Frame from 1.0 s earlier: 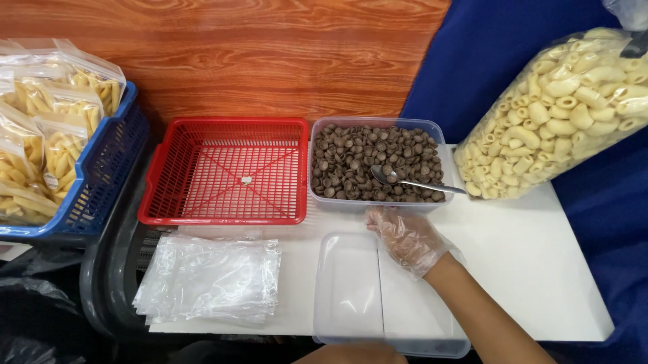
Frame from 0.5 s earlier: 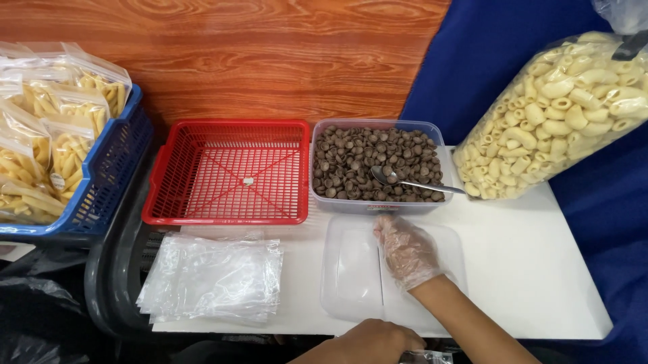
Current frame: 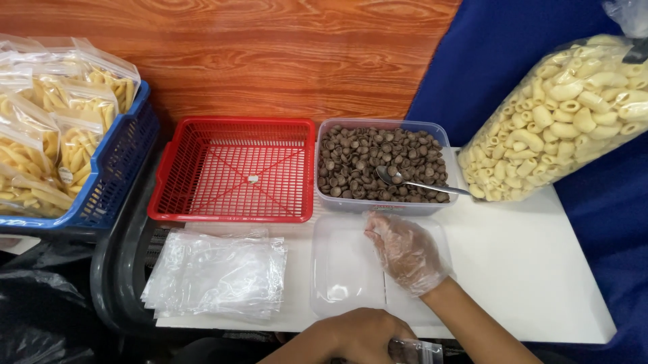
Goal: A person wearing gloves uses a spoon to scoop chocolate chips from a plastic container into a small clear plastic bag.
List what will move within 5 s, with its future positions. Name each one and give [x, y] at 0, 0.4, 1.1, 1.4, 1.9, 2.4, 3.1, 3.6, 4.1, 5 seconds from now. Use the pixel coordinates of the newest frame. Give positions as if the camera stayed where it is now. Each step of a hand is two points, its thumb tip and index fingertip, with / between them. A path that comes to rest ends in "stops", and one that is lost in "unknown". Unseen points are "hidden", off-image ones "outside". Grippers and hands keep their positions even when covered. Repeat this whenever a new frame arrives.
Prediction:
small clear bag of chocolate chips: [403, 353] [397, 351] [403, 346] [406, 330] [359, 243] [361, 230] [361, 211] [359, 210] [354, 211] [361, 223]
left hand: outside/[416, 353] outside/[398, 361] [391, 361]/[407, 362] [422, 349]/[411, 335] [372, 221]/[361, 207] [371, 216]/[354, 197] [386, 224]/[349, 178] [382, 219]/[349, 181] [379, 222]/[343, 185] [389, 230]/[352, 198]
right hand: [373, 231]/[372, 224] [383, 214]/[380, 215] [396, 194]/[397, 195] [402, 193]/[402, 193] [392, 208]/[373, 198] [380, 214]/[378, 206] [370, 202]/[361, 198] [388, 201]/[384, 187] [448, 183]/[457, 176] [404, 186]/[397, 176]

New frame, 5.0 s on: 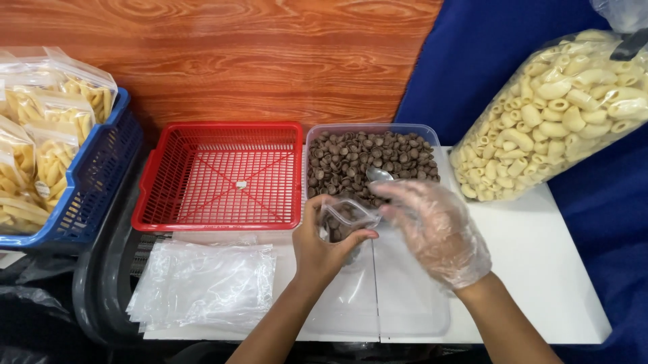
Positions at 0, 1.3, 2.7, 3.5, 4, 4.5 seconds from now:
small clear bag of chocolate chips: [345, 227] [342, 231] [351, 251] [349, 260] [352, 265] [345, 257]
left hand: [374, 234]/[335, 202] [322, 209]/[349, 207] [349, 215]/[349, 213] [346, 216]/[344, 222] [353, 218]/[349, 223] [341, 214]/[341, 213]
right hand: [387, 189]/[380, 179] [352, 227]/[357, 213] [361, 213]/[376, 208] [355, 224]/[386, 220] [355, 223]/[372, 220] [351, 223]/[357, 198]

